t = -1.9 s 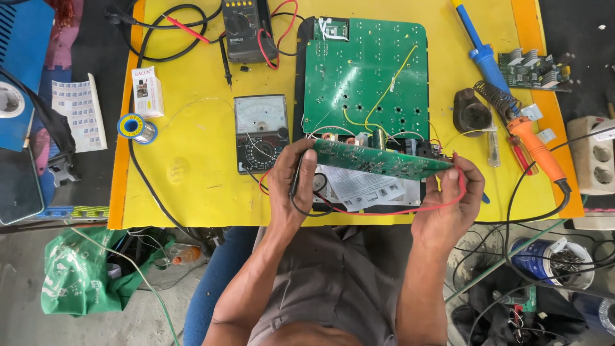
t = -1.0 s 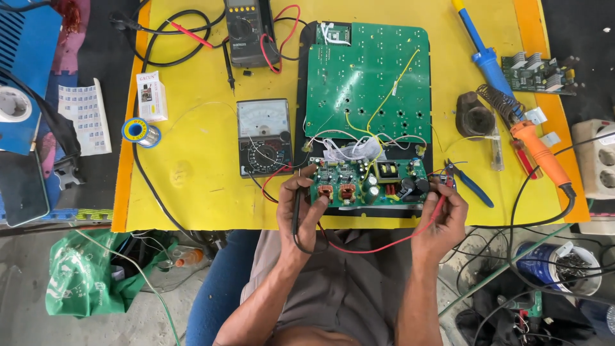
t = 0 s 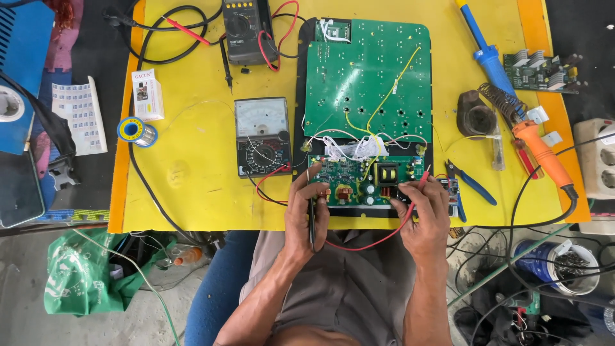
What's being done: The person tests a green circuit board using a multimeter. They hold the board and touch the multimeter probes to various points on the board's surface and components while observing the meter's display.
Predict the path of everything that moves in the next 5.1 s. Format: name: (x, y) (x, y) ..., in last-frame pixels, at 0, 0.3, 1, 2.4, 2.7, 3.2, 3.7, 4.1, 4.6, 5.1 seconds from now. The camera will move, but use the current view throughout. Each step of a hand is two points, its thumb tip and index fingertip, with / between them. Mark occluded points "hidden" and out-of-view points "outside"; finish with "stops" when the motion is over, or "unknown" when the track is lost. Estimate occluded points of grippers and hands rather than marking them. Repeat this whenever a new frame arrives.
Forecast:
narrow green circuit board with coils and transformer: (367, 181) (372, 178) (369, 168) (369, 167) (370, 168) (369, 169) (368, 170) (371, 173) (372, 133) (372, 126)
red multimeter probe: (418, 192) (417, 198) (412, 193) (414, 194) (415, 194) (416, 193) (416, 194) (432, 185) (438, 123) (435, 119)
black multimeter probe: (311, 217) (307, 213) (336, 246) (319, 223) (333, 219) (332, 216) (320, 208) (295, 199) (299, 181) (329, 186)
left hand: (322, 200)/(328, 188) (316, 196)/(322, 181) (349, 224)/(349, 202) (325, 195)/(324, 172) (348, 200)/(339, 193) (342, 198)/(341, 188) (328, 192)/(326, 181) (305, 193)/(297, 176) (309, 183)/(299, 161) (340, 179)/(332, 161)
right hand: (392, 198)/(400, 186) (390, 199)/(399, 187) (390, 187)/(399, 181) (390, 190)/(399, 184) (389, 189)/(398, 184) (391, 190)/(399, 183) (390, 190)/(399, 183) (403, 184)/(411, 179) (426, 115)/(427, 107) (426, 111)/(425, 103)

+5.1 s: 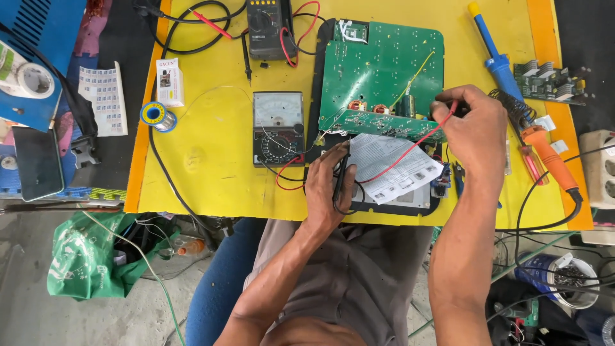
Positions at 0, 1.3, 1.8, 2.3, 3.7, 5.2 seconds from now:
narrow green circuit board with coils and transformer: (384, 122) (385, 151) (385, 161) stops
red multimeter probe: (446, 117) (454, 145) (436, 178) (436, 179) (355, 184) (355, 184)
black multimeter probe: (341, 175) (327, 200) (313, 208) (316, 188) stops
left hand: (352, 168)/(346, 151) (338, 202)/(333, 181) (320, 206)/(319, 190) (327, 183)/(324, 170) (331, 181)/(328, 165) (332, 179)/(329, 163)
right hand: (438, 108)/(437, 101) (433, 145)/(440, 140) (413, 180)/(415, 178) (407, 186)/(417, 177) (347, 176)/(347, 168) (346, 176)/(346, 168)

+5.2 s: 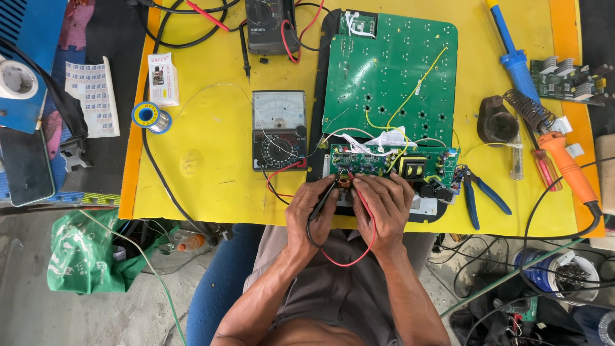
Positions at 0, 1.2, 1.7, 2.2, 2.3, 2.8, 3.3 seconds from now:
red multimeter probe: (361, 197) (363, 198) (362, 197) (362, 197) (362, 197) (366, 214) (365, 215)
black multimeter probe: (322, 200) (315, 196) (314, 196) (315, 196) (315, 196) (317, 211) (315, 214)
left hand: (337, 191)/(334, 174) (330, 184)/(330, 172) (330, 185)/(330, 173) (331, 186)/(330, 172) (331, 187)/(330, 173) (330, 203)/(331, 188) (330, 207)/(329, 192)
right hand: (352, 188)/(353, 180) (355, 188)/(355, 182) (353, 189)/(353, 183) (354, 189)/(354, 183) (354, 189)/(354, 183) (358, 208)/(358, 200) (356, 209)/(357, 202)

